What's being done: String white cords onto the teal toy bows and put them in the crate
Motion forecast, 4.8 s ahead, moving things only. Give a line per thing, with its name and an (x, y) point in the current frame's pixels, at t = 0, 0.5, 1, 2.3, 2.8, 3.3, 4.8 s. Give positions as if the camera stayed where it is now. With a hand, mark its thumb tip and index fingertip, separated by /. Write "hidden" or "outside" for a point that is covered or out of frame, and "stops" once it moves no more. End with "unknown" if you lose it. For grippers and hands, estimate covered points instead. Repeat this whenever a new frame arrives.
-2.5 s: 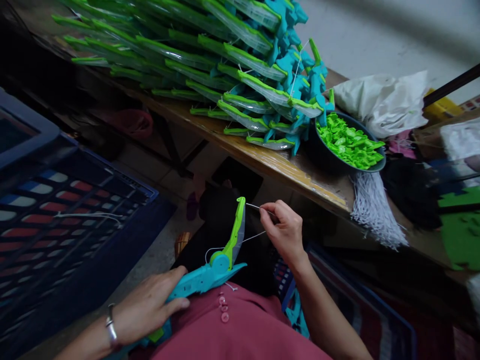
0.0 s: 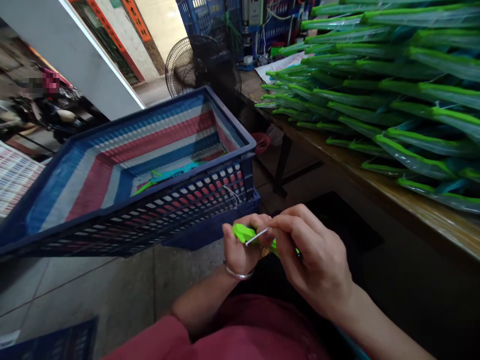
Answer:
teal and green toy bow: (289, 255) (291, 265) (297, 264) (288, 266) hidden hidden (329, 305)
white cord: (257, 236) (257, 240) (254, 235) (261, 224) (434, 306) (291, 209) (415, 306)
left hand: (222, 221)/(262, 244) (226, 226)/(262, 246) (228, 223)/(260, 243) (250, 210)/(267, 215) unknown
right hand: (275, 232)/(266, 232) (279, 239)/(264, 233) (271, 239)/(259, 239) (271, 222)/(265, 221) (267, 222)/(257, 225) (306, 204)/(298, 210) (287, 222)/(287, 231)

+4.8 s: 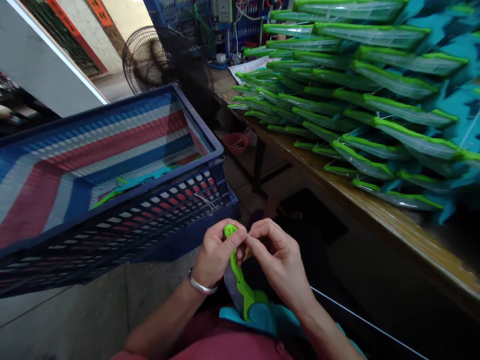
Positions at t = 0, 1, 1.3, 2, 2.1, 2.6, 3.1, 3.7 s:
teal and green toy bow: (289, 325) (296, 335) (301, 341) (296, 344) (295, 345) (296, 347) outside hidden
white cord: (360, 319) (375, 338) (384, 347) (374, 344) (373, 343) (374, 337) (390, 346) outside
left hand: (247, 230)/(244, 239) (256, 235)/(254, 241) (258, 238)/(254, 246) (253, 235)/(252, 245) (252, 234)/(251, 245) (252, 233)/(250, 245) (257, 237)/(250, 252) (294, 168)/(276, 186)
right hand: (250, 237)/(251, 247) (259, 238)/(257, 245) (259, 238)/(260, 242) (258, 243)/(255, 251) (258, 241)/(256, 250) (250, 247)/(253, 243) (269, 261)/(266, 272) (291, 264)/(298, 226)

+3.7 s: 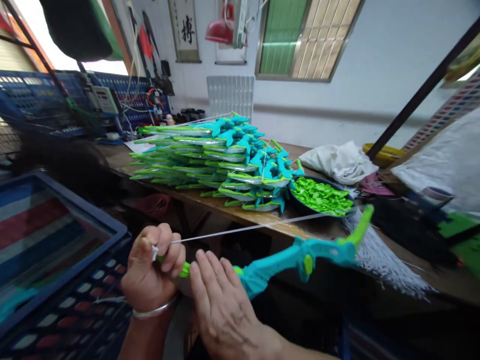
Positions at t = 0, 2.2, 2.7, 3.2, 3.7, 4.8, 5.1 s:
teal and green toy bow: hidden hidden hidden (58, 184) (225, 237) (207, 250) (207, 253)
small green plastic cap: hidden hidden hidden hidden (311, 196) (215, 253) (220, 257)
right hand: (197, 299)/(191, 267) (299, 258)/(295, 244) (314, 198)/(317, 197) (301, 189)/(305, 191) (307, 196)/(307, 200) (219, 247)/(220, 248) (219, 256)/(220, 237)

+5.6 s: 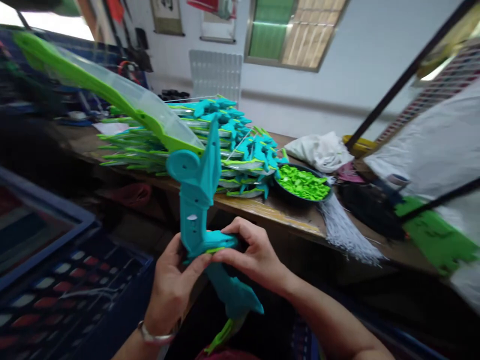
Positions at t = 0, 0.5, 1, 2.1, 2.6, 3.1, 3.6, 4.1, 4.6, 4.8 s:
teal and green toy bow: (204, 243) (158, 238) (177, 233) (187, 250) (186, 239) (191, 244) (194, 244) (196, 239) stops
small green plastic cap: hidden hidden (299, 185) (198, 254) (196, 242) (193, 247) (196, 245) (199, 239) (196, 242) (194, 239)
left hand: (212, 252)/(206, 234) (171, 221)/(173, 215) (169, 218)/(190, 214) (178, 232)/(196, 235) (183, 224)/(198, 226) (189, 225)/(198, 232) (195, 225)/(201, 229) (193, 225)/(199, 226) (191, 227)/(201, 226) (188, 221)/(201, 222)
right hand: (214, 260)/(223, 243) (294, 180)/(296, 183) (295, 181)/(299, 186) (197, 260)/(199, 260) (199, 249)/(197, 245) (199, 248)/(193, 244) (200, 248)/(196, 242) (202, 243)/(200, 239) (200, 245)/(195, 244) (189, 262)/(191, 238)

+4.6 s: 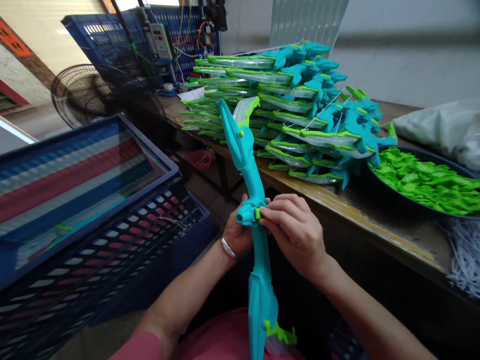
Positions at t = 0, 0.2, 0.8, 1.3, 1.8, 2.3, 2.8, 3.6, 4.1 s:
teal and green toy bow: (252, 212) (251, 209) (246, 209) (272, 227) (295, 297) (290, 307) (293, 308) (295, 305) (301, 308)
small green plastic cap: hidden hidden (234, 216) (271, 238) hidden hidden hidden hidden hidden
small green plastic cap: (258, 213) (258, 209) hidden hidden (307, 286) (296, 295) (298, 297) (300, 292) (300, 292)
left hand: (248, 196)/(261, 198) (247, 190)/(261, 194) (230, 188)/(244, 184) (272, 217)/(266, 210) (293, 309)/(301, 289) (288, 317)/(295, 293) (291, 309)/(295, 301) (291, 311)/(295, 310) (290, 312)/(288, 324)
right hand: (262, 217)/(258, 215) (250, 230)/(255, 207) (235, 222)/(266, 229) (272, 244)/(291, 244) (318, 297)/(300, 279) (307, 295)/(298, 292) (307, 296)/(309, 295) (308, 298)/(290, 280) (308, 296)/(297, 288)

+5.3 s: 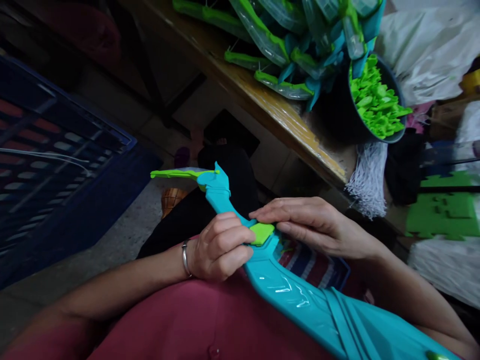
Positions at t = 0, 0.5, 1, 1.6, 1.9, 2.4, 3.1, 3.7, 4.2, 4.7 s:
teal and green toy bow: (259, 244) (259, 244) (258, 241) (255, 242) (253, 254) (252, 228) (214, 210) (216, 201) (198, 224) (177, 241)
small green plastic cap: hidden hidden hidden hidden hidden hidden (216, 210) (215, 198) (196, 223) (176, 243)
small green plastic cap: (261, 233) (261, 232) (258, 230) (255, 230) (257, 243) hidden hidden hidden hidden hidden
white cord: hidden hidden hidden hidden hidden hidden (350, 177) (312, 169) (219, 224) (212, 234)
left hand: (245, 252)/(246, 261) (246, 253)/(247, 258) (247, 248)/(249, 254) (242, 244)/(252, 248) (243, 257)/(256, 262) (260, 244)/(265, 223) (214, 228)/(222, 208) (211, 219)/(233, 204) (191, 240)/(198, 232) (172, 257)/(173, 245)
right hand: (279, 231)/(255, 224) (272, 228)/(257, 224) (267, 224)/(254, 223) (262, 235)/(253, 220) (264, 240)/(265, 240) (264, 247)/(265, 230) (356, 161)/(357, 166) (274, 195)/(272, 203) (255, 189)/(245, 190) (280, 171)/(273, 168)

